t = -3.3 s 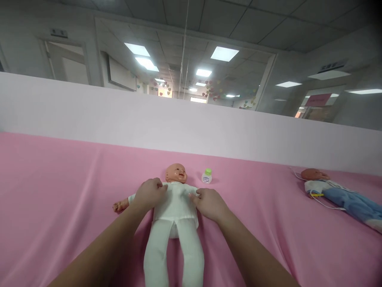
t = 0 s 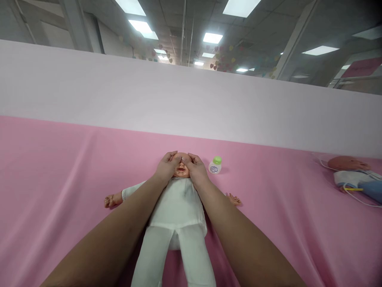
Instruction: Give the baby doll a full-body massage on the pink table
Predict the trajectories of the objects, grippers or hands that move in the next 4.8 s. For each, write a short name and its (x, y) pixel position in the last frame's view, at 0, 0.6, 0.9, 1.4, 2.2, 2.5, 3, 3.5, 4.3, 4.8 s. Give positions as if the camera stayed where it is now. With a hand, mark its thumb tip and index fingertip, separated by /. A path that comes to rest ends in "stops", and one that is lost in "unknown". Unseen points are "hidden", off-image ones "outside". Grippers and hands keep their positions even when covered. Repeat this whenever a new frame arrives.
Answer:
left hand: (181, 157)/(178, 152) (174, 159)/(176, 152) (179, 159)/(177, 151) (178, 156)/(178, 152) (181, 159)/(178, 153) (180, 157)/(178, 152) (176, 160)/(176, 153) (181, 159)/(177, 154) (174, 159)/(175, 153) (178, 162)/(175, 154)

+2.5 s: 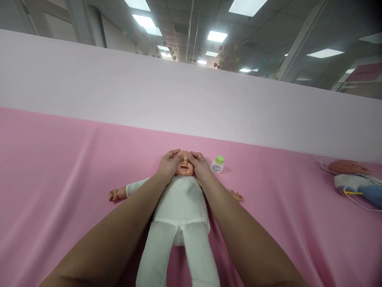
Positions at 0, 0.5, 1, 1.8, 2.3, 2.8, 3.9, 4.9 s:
baby doll with white cloth body: (181, 206) (181, 206) (182, 207) (181, 207) (180, 207) (180, 207) (179, 197) (179, 197)
left hand: (183, 155)/(181, 151) (180, 158)/(179, 151) (184, 157)/(180, 152) (177, 157)/(178, 151) (182, 160)/(178, 151) (181, 155)/(179, 152) (186, 166)/(178, 148) (182, 165)/(173, 151)
right hand: (189, 155)/(190, 153) (190, 159)/(190, 152) (187, 157)/(190, 153) (189, 159)/(189, 151) (185, 159)/(188, 151) (190, 155)/(189, 152) (185, 164)/(192, 150) (182, 167)/(191, 150)

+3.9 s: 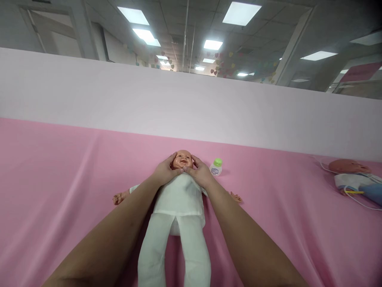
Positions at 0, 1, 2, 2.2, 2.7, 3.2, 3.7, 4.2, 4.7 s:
left hand: (185, 170)/(177, 152) (181, 169)/(172, 155) (180, 165)/(174, 154) (183, 169)/(174, 154) (179, 164)/(175, 154) (184, 168)/(174, 155) (179, 164)/(174, 155) stops

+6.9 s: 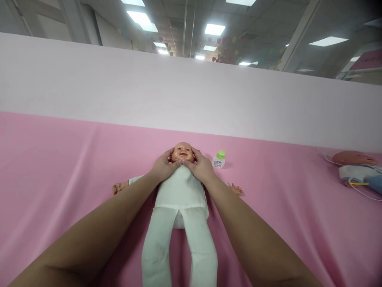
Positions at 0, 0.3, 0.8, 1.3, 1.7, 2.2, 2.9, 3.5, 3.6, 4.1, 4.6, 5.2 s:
left hand: (183, 161)/(174, 148) (179, 157)/(174, 148) (176, 154)/(173, 148) (181, 161)/(173, 148) (176, 156)/(172, 149) (179, 158)/(174, 147) (177, 157)/(172, 149) (180, 160)/(173, 148) (181, 161)/(173, 148) (177, 158)/(171, 149) (173, 155)/(172, 149) (181, 147)/(178, 141)
right hand: (182, 161)/(190, 148) (185, 160)/(189, 147) (188, 155)/(190, 148) (181, 161)/(190, 148) (186, 158)/(189, 147) (184, 160)/(190, 148) (186, 159)/(189, 147) (182, 160)/(188, 148) (181, 162)/(188, 148) (184, 161)/(188, 148) (190, 154)/(189, 148) (222, 144)/(216, 140)

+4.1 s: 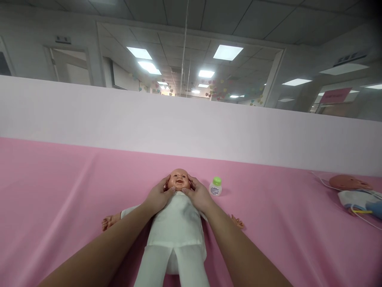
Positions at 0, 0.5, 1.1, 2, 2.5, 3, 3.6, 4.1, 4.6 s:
left hand: (175, 186)/(169, 175) (172, 182)/(171, 176) (179, 175)/(176, 168) (215, 174)/(221, 181) (172, 174)/(184, 184) (144, 180)/(165, 180) (139, 179)/(162, 180) (149, 183)/(176, 184) (134, 178)/(160, 178)
right hand: (182, 189)/(186, 175) (188, 182)/(187, 175) (218, 172)/(213, 167) (217, 191)/(214, 176) (166, 220)/(171, 189) (140, 264)/(146, 213) (144, 261)/(148, 209) (141, 259)/(152, 202) (135, 276)/(146, 214)

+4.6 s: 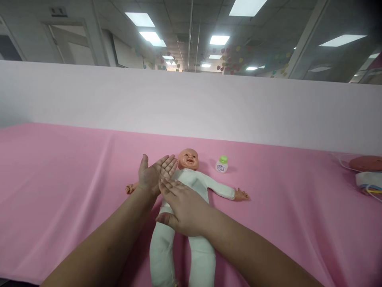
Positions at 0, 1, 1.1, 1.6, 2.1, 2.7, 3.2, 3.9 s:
left hand: (146, 154)/(169, 155) (160, 157)/(177, 161) (162, 158)/(176, 161) (194, 191)/(198, 181) (185, 181)/(186, 172) (192, 217)/(204, 202) (191, 195)/(197, 181) (177, 182)/(176, 172)
right hand: (153, 221)/(158, 183) (170, 221)/(170, 190) (175, 226)/(170, 199) (189, 224)/(182, 207) (182, 208)/(182, 181) (199, 191)/(203, 177) (199, 198)/(201, 178) (179, 229)/(168, 211)

